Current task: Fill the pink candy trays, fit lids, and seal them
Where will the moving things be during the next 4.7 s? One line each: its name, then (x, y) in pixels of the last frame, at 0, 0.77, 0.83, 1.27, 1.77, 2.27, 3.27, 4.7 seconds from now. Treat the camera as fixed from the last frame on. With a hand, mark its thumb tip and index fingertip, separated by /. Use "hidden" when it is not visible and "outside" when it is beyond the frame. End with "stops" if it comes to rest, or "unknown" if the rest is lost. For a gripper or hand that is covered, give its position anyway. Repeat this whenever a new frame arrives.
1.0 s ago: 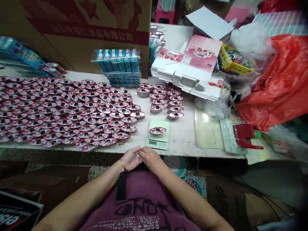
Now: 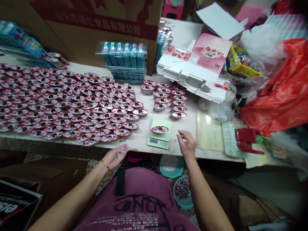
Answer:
pink candy pouch: (159, 130) (158, 130) (158, 130) (163, 130) (125, 139) stops
pink candy pouch: (179, 115) (179, 115) (179, 115) (179, 115) (179, 115) (179, 115) (177, 115) (158, 131)
left hand: (124, 150)/(126, 144) (125, 149)/(128, 145) (132, 145)/(134, 143) (165, 132)/(166, 127) (143, 136)/(144, 134) (126, 152)/(127, 150) (125, 148)/(126, 148) (131, 151)/(136, 151)
right hand: (179, 135)/(178, 131) (161, 133)/(163, 123) (163, 133)/(165, 123) (174, 144)/(173, 138) (200, 219)/(183, 200) unknown

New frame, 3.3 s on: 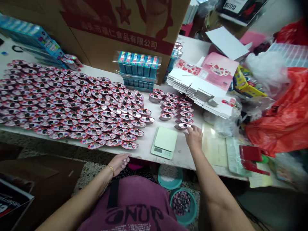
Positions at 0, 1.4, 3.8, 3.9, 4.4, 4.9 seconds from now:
pink candy pouch: (183, 126) (164, 141) stops
handful of white candies: hidden hidden outside outside (123, 154) (129, 159)
left hand: (130, 155)/(131, 155) (136, 159)/(140, 159) outside outside (126, 150)/(126, 151) (133, 154)/(134, 155)
right hand: (186, 132)/(186, 128) (171, 146)/(168, 142) (10, 140)/(13, 136) (4, 140)/(10, 132) (120, 163)/(119, 161) (132, 168)/(129, 167)

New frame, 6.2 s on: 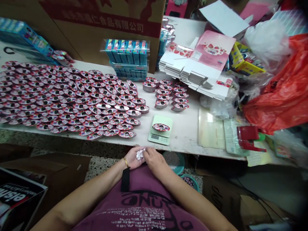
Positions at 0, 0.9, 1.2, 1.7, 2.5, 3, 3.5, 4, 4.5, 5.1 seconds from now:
pink candy pouch: (161, 128) (158, 120) (143, 93) (142, 96) stops
pink candy pouch: (149, 86) (149, 86) (149, 86) (146, 83) (177, 116) (181, 127) (160, 127) stops
pink candy pouch: (152, 81) (152, 81) (152, 81) (149, 79) (182, 111) (187, 123) stops
handful of white candies: (140, 155) (133, 148) (120, 148) (112, 150) (121, 145) (134, 145) (137, 146) (135, 157) (139, 155) (126, 152)
left hand: (145, 148)/(147, 148) (134, 142)/(137, 142) (120, 141)/(122, 140) (112, 143)/(114, 141) (123, 138)/(126, 137) (135, 139)/(139, 138) (139, 140)/(143, 138) (140, 150)/(142, 149) (142, 149)/(144, 149) (129, 146)/(131, 146)
right hand: (146, 157)/(143, 154) (159, 121)/(158, 114) (144, 94)/(143, 90) (146, 83)/(146, 79) (184, 112)/(180, 106) (185, 132)/(184, 131) (154, 139)/(152, 135) (142, 157)/(140, 155) (149, 150)/(147, 146) (162, 134)/(161, 123)

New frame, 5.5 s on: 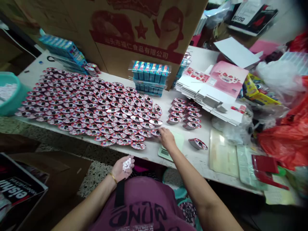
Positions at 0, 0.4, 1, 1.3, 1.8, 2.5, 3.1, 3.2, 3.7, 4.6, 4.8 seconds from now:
pink candy pouch: (198, 144) (198, 143) (174, 143) (174, 143) (174, 143) (148, 143) stops
pink candy pouch: (193, 125) (193, 125) (193, 125) (193, 125) (193, 125) (193, 125) (192, 127) (187, 131) (177, 142) stops
handful of white candies: (127, 164) (133, 163) (147, 163) (145, 172) (147, 171) (135, 160) (137, 162) (138, 162) (148, 164) stops
left hand: (130, 157)/(132, 157) (137, 156)/(138, 155) (149, 157)/(154, 157) (149, 164)/(152, 165) (153, 165)/(154, 166) (138, 155)/(140, 154) (140, 156)/(142, 156) (142, 157)/(144, 156) (152, 158)/(155, 158) (154, 161)/(155, 162) (151, 159)/(154, 160)
right hand: (159, 136)/(157, 129) (198, 144)/(201, 138) (163, 160)/(161, 151) (151, 173)/(149, 170) (152, 173)/(151, 172) (151, 149)/(149, 140) (194, 130)/(193, 129) (189, 134)/(188, 133) (154, 169)/(152, 163) (159, 167)/(157, 163) (178, 147)/(178, 138)

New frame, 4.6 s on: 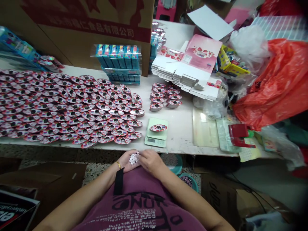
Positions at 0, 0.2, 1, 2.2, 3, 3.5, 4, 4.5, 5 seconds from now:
pink candy pouch: (158, 128) (157, 128) (134, 88) (135, 90) stops
pink candy pouch: (156, 107) (156, 107) (156, 107) (156, 107) (156, 107) (155, 126) (158, 127) (158, 127) (155, 127)
handful of white candies: (133, 158) (132, 158) (104, 165) (132, 161) (138, 150) (139, 138) (128, 150) (136, 160) (140, 144)
left hand: (138, 152)/(139, 153) (135, 151)/(138, 151) (105, 158)/(107, 156) (136, 154)/(137, 152) (142, 143)/(144, 143) (141, 132)/(145, 130) (130, 144)/(134, 140) (141, 156)/(142, 153) (143, 140)/(148, 136)
right hand: (142, 157)/(140, 154) (160, 133)/(158, 124) (140, 89)/(139, 87) (138, 158)/(137, 156) (144, 149)/(142, 147) (158, 125)/(156, 126) (176, 130)/(172, 128) (142, 159)/(139, 156) (158, 130)/(155, 128)

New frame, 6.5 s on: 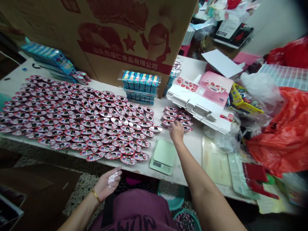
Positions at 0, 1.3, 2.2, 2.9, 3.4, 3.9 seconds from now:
pink candy pouch: (171, 126) (170, 154) (176, 150) (168, 158) (173, 155) (173, 155)
handful of white candies: (113, 179) (139, 187) (141, 180) (154, 170) (163, 163) (163, 164)
left hand: (118, 171)/(121, 167) (145, 177)/(146, 178) (146, 169)/(148, 173) (168, 159)/(162, 163) (169, 155)/(166, 158) (169, 155)/(167, 158)
right hand: (169, 127)/(168, 124) (145, 187)/(143, 185) (174, 149)/(174, 142) (176, 153)/(171, 149) (183, 150)/(178, 151) (181, 154)/(179, 156)

